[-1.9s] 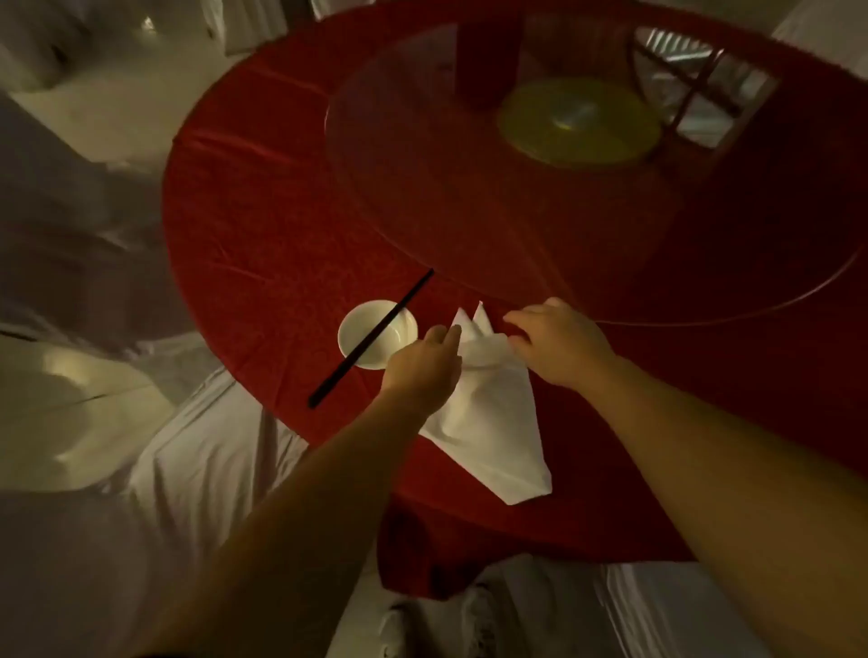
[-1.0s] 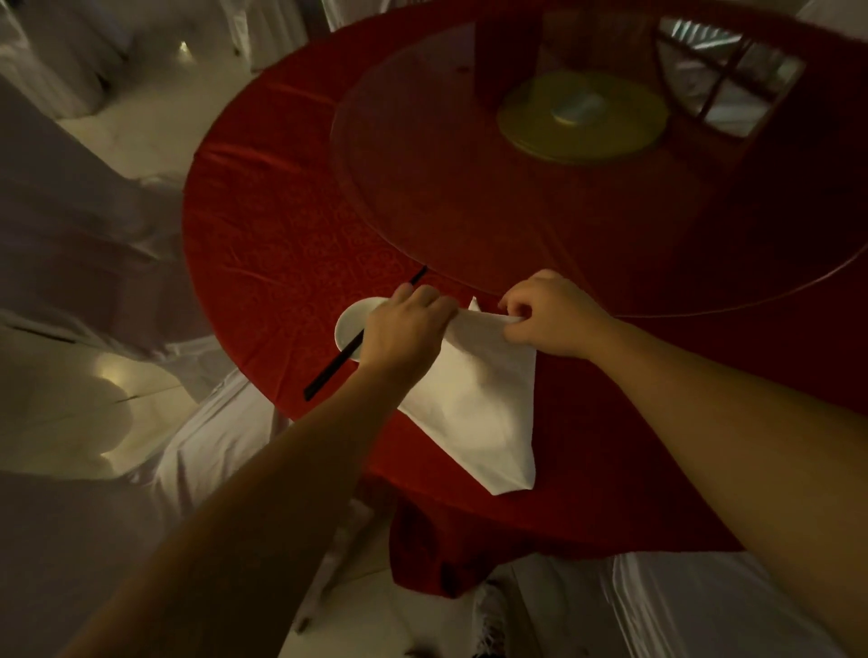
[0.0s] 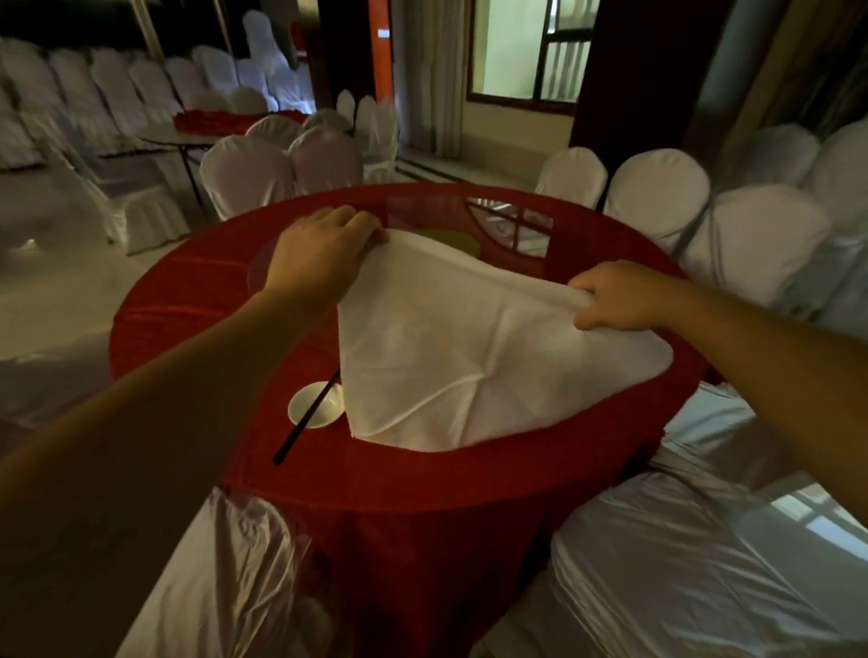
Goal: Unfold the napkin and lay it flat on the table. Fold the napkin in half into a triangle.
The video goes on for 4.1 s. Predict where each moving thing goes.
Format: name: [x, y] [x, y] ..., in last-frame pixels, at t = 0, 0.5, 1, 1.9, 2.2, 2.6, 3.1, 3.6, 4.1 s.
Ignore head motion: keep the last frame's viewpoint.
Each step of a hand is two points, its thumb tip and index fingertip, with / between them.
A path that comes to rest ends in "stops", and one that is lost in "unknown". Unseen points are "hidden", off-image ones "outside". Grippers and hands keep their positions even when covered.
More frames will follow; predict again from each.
white cloth napkin: [468, 346] [505, 382] [487, 393] [472, 382] stops
left hand: [379, 230]/[372, 223] [352, 215]/[349, 208] [365, 262]/[368, 269] [393, 306]/[387, 292] [447, 372]/[442, 356] [457, 416]/[444, 396] [433, 401]/[416, 390] [449, 344]/[436, 332] [421, 335]/[405, 324]
right hand: [577, 327]/[576, 320] [662, 309]/[654, 294] [623, 270]/[618, 270] [515, 285]/[522, 279] [479, 363]/[475, 356] [480, 417]/[487, 403] [534, 390]/[548, 377] [452, 340]/[455, 329] [507, 324]/[520, 313]

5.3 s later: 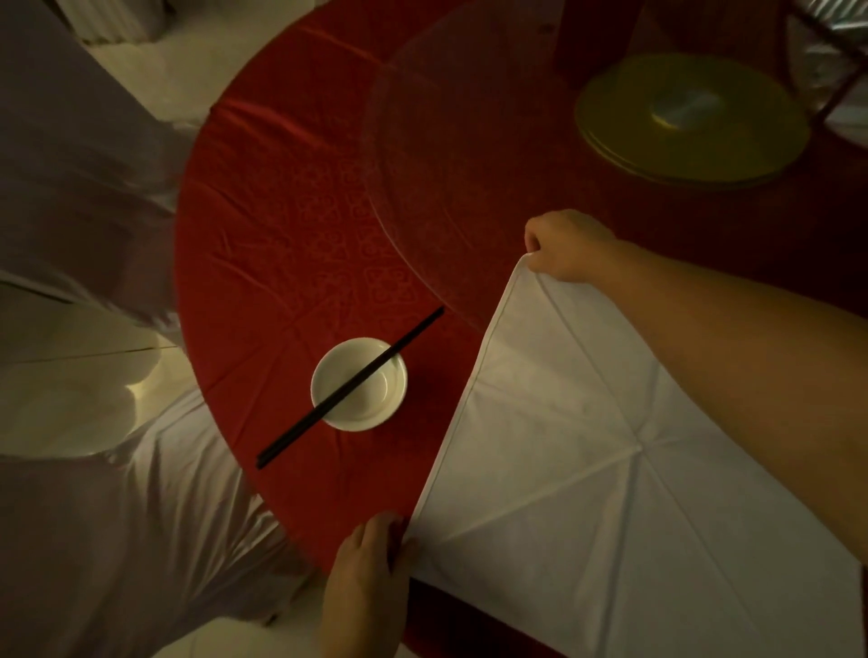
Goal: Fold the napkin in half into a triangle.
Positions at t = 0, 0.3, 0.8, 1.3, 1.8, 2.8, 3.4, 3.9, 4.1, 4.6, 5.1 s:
white cloth napkin: [635, 459] [641, 484] [663, 532] [676, 557] [671, 555] [630, 588] [640, 602] stops
left hand: [416, 534]/[400, 508] [420, 538]/[405, 519] [420, 550]/[407, 519] [412, 546]/[412, 525] [401, 567]/[404, 544] [352, 516]/[373, 512] [451, 586]/[460, 531] [611, 570]/[586, 499] [609, 568]/[578, 497] [553, 561]/[526, 491] [460, 547]/[411, 480]
right hand: [532, 254]/[533, 252] [615, 301]/[602, 297] [817, 626]/[795, 608] outside outside outside outside [592, 539]/[587, 487] [604, 549]/[603, 486] [723, 519]/[734, 456] [837, 467]/outside

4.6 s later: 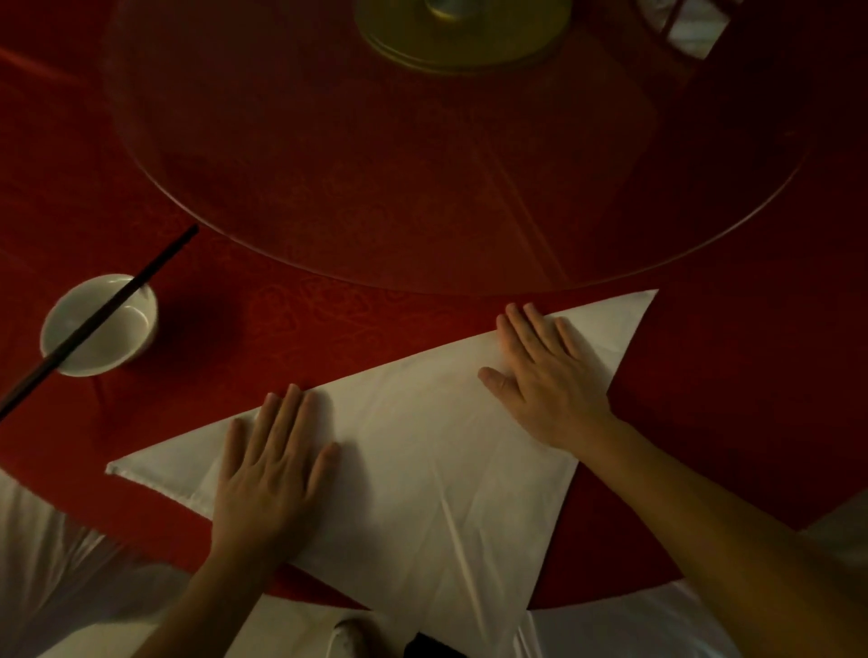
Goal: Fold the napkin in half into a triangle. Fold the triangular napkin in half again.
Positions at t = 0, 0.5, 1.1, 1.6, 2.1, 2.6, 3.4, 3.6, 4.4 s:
white cloth napkin: [427, 468] [427, 468] [427, 468] [427, 468] [411, 466] [416, 473] [500, 429] stops
left hand: [329, 447]/[304, 391] [236, 461]/[186, 412] [199, 483]/[163, 418] [197, 491]/[176, 417] [152, 452]/[151, 449] [84, 409]/[115, 398] [648, 264]/[640, 288] [651, 287]/[643, 299] [568, 420]/[588, 379]
right hand: [484, 368]/[503, 314] [581, 301]/[621, 261] [508, 407]/[554, 352] [448, 434]/[522, 403] [374, 574]/[447, 532] [438, 655]/[472, 633] [476, 655]/outside [483, 656]/outside [489, 651]/outside

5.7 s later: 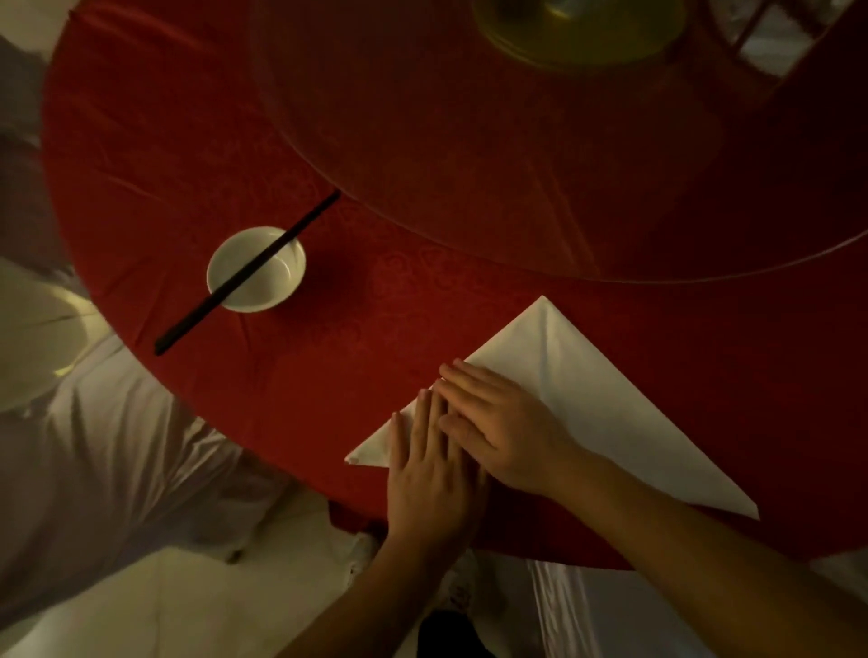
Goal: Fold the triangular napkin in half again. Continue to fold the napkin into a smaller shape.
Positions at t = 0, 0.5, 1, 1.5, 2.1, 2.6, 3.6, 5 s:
white cloth napkin: [556, 414] [556, 414] [556, 414] [556, 414] [556, 414] [556, 414] [498, 402] [462, 415]
left hand: [488, 461]/[459, 412] [466, 451]/[431, 409] [447, 462]/[403, 413] [580, 359]/[572, 313] [587, 369]/[575, 311] [538, 426]/[512, 359] [553, 403]/[561, 433] [373, 432]/[377, 432]
right hand: [444, 413]/[434, 374] [461, 411]/[456, 355] [512, 332]/[525, 283] [562, 377]/[570, 329] [689, 526]/[694, 458] [709, 498]/[726, 447] [606, 446]/[633, 397] [520, 476]/[530, 438]

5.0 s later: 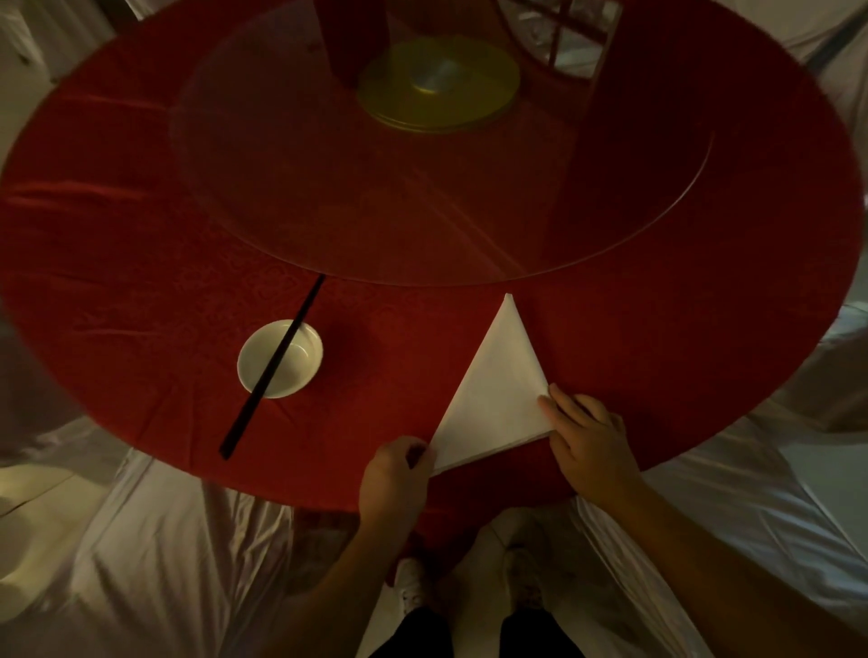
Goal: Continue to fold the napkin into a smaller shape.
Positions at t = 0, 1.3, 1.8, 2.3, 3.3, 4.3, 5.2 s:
white cloth napkin: [496, 400] [508, 383] [508, 383] [508, 383] [515, 394] [486, 418] [499, 429]
left hand: [430, 446]/[432, 446] [535, 346]/[525, 301] [500, 410]/[467, 376] [500, 420]/[455, 395] [564, 436]/[546, 411] [446, 427]/[436, 408] [510, 421]/[485, 374]
right hand: [551, 433]/[544, 404] [506, 448]/[537, 398] [491, 374]/[480, 346] [470, 354]/[483, 306] [528, 359]/[544, 336] [543, 426]/[521, 397] [506, 413]/[486, 379]

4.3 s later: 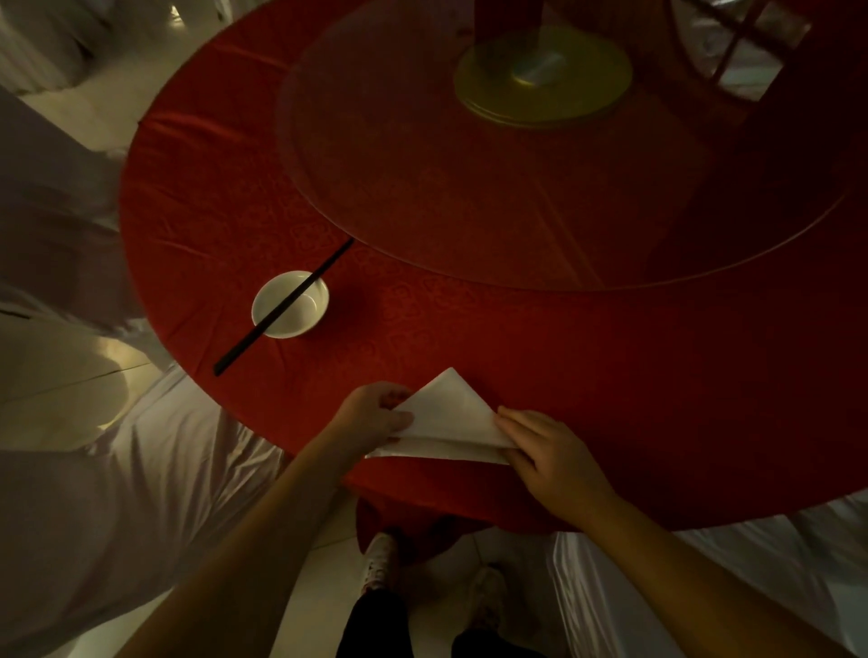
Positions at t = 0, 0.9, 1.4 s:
white cloth napkin: [446, 418] [460, 433] [460, 433]
left hand: [410, 414]/[411, 394] [474, 429]/[468, 377] [457, 414]/[451, 368]
right hand: [509, 448]/[497, 410] [465, 419]/[465, 381] [494, 483]/[503, 434]

